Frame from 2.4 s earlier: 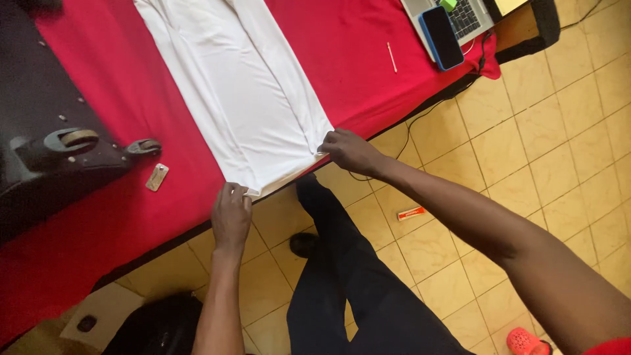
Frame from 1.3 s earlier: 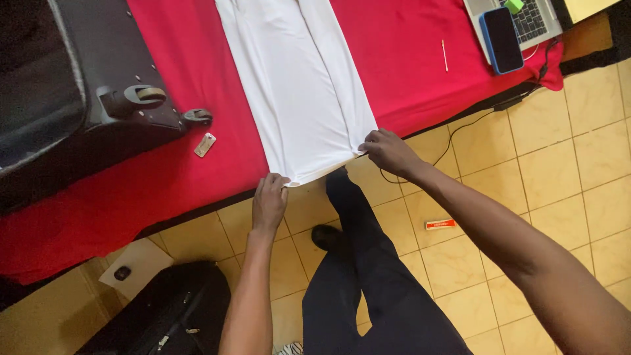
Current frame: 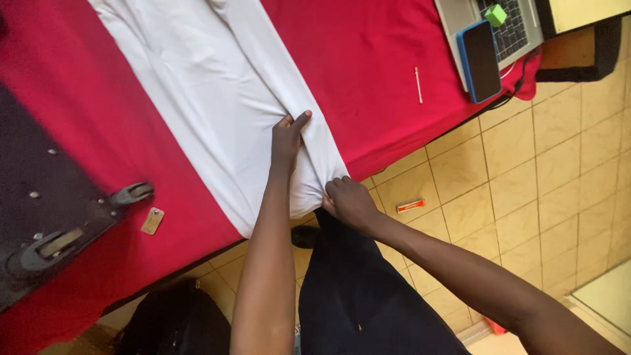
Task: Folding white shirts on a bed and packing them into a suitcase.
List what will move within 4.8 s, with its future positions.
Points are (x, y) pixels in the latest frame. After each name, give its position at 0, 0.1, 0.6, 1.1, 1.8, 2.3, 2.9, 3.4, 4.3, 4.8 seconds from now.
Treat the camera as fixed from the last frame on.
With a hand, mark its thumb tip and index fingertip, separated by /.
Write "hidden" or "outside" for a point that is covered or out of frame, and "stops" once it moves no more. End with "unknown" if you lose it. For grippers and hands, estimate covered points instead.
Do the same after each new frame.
white collared polo shirt: (222, 89) (221, 91) (228, 99) (246, 111) (260, 116) (262, 120) (234, 85) (238, 77) (245, 130) (255, 154)
left hand: (309, 111)/(312, 114) (309, 115)/(313, 118) (332, 165)/(335, 166) (344, 207)/(342, 209) (249, 233)/(248, 229) (261, 219)/(252, 217) (264, 211)/(253, 200) (259, 213)/(257, 205) (247, 237)/(252, 224) (250, 258)/(249, 243)
right hand: (324, 198)/(334, 194) (325, 200)/(333, 194) (329, 217)/(330, 204) (342, 232)/(339, 224) (337, 190)/(348, 182) (340, 194)/(340, 178) (331, 176)/(328, 164) (340, 178)/(333, 167) (343, 178)/(337, 175) (357, 191)/(345, 181)

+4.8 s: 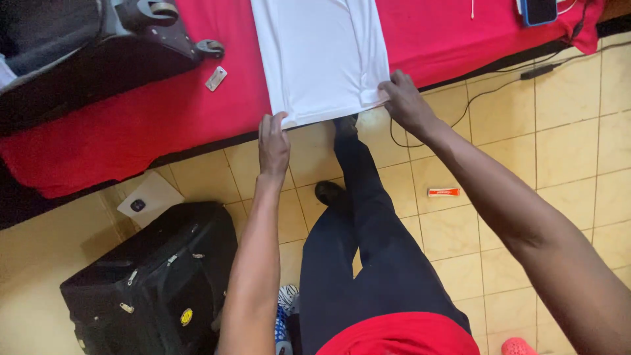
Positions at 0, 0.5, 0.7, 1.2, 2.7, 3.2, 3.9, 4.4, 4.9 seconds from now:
white collared polo shirt: (317, 30) (326, 49) (330, 44) outside outside outside outside outside (311, 39)
left hand: (280, 128)/(284, 114) (296, 175)/(299, 161) (301, 176)/(303, 159) (257, 51)/(253, 49) outside outside (289, 68)/(288, 30) (261, 78)/(273, 49) (272, 89)/(274, 78)
right hand: (386, 101)/(380, 87) (407, 142)/(410, 135) (413, 136)/(418, 140) outside/(385, 33) outside outside (341, 51)/(326, 16) (362, 46)/(341, 26) (362, 60)/(361, 57)

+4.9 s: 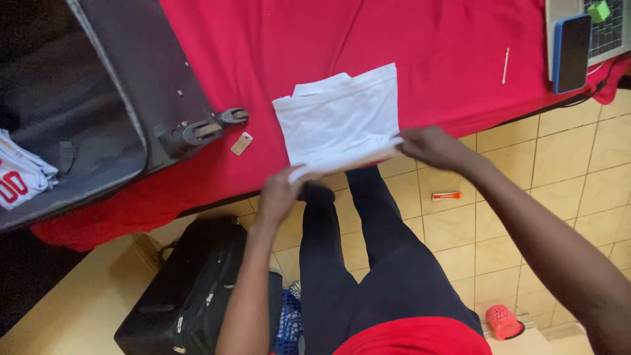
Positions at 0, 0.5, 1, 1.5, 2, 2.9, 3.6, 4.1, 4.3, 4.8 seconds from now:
white collared polo shirt: (340, 123) (325, 114) (326, 109) (328, 110) (335, 102) (340, 124) (342, 131) (347, 126) (346, 126) (352, 130)
left hand: (301, 177)/(301, 163) (267, 109)/(260, 116) (294, 111)/(278, 89) (315, 140)/(291, 112) (299, 141)/(300, 119) (321, 150)/(307, 138) (312, 137)/(313, 150) (292, 135)/(276, 136) (294, 137)/(290, 140) (338, 140)/(324, 144)
right hand: (398, 147)/(395, 138) (366, 77)/(369, 69) (343, 101)/(336, 78) (353, 124)/(355, 91) (380, 113)/(373, 94) (368, 125)/(374, 107) (352, 120)/(355, 119) (390, 103)/(399, 98) (391, 95)/(404, 83) (367, 126)/(377, 113)

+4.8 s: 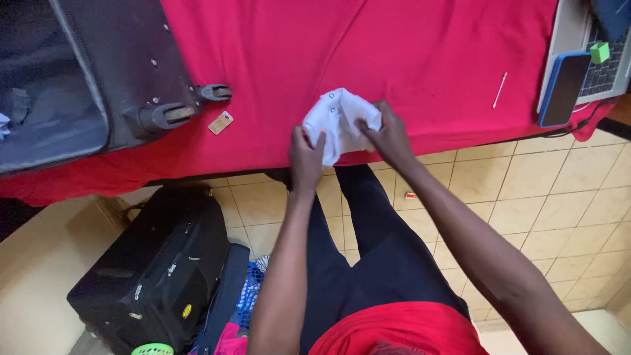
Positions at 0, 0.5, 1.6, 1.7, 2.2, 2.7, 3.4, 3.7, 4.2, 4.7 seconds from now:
white collared polo shirt: (340, 123) (340, 129) outside outside outside outside hidden hidden hidden hidden
left hand: (324, 131)/(309, 132) (336, 159)/(326, 137) outside outside outside (13, 93)/outside (106, 169)/(115, 162) (146, 160)/(155, 154) (402, 151)/(398, 135) (467, 62)/(457, 58)
right hand: (356, 122)/(368, 110) (346, 135)/(351, 110) outside outside outside outside (80, 169)/(82, 154) (158, 152)/(163, 143) (457, 102)/(459, 97) (551, 2)/outside

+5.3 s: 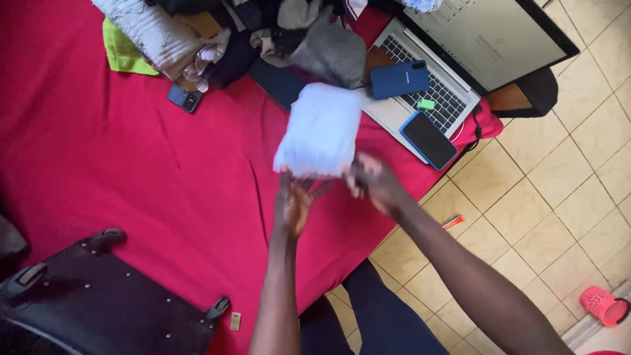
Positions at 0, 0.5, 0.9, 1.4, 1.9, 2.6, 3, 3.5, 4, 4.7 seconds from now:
white T-shirt with blue lettering: (320, 131) (330, 260) (324, 333) outside outside outside outside outside outside outside
left hand: (282, 170)/(304, 157) (305, 284)/(313, 269) outside outside outside outside outside outside outside outside
right hand: (346, 165)/(342, 168) (338, 286)/(336, 262) outside outside outside outside outside outside outside outside

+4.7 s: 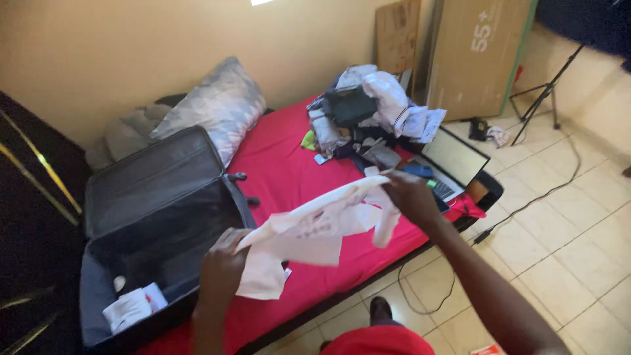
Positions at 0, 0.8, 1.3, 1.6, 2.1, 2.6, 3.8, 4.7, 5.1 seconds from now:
white T-shirt with blue lettering: (315, 229) (330, 238) (322, 232) (348, 208) (360, 219) (376, 220) (352, 229) (338, 182) (347, 192)
left hand: (251, 244)/(253, 237) (261, 229)/(260, 223) (259, 230)/(259, 224) (340, 218)/(324, 197) (313, 205)/(310, 195) (310, 224)/(300, 224) (355, 255)/(368, 256) (305, 208)/(298, 205) (321, 248)/(313, 252)
right hand: (380, 185)/(381, 176) (396, 168)/(398, 164) (402, 161)/(400, 156) (377, 166)/(374, 161) (390, 165)/(386, 160) (414, 151)/(413, 147) (347, 138)/(344, 138) (387, 196)/(385, 200) (382, 234)/(381, 240)

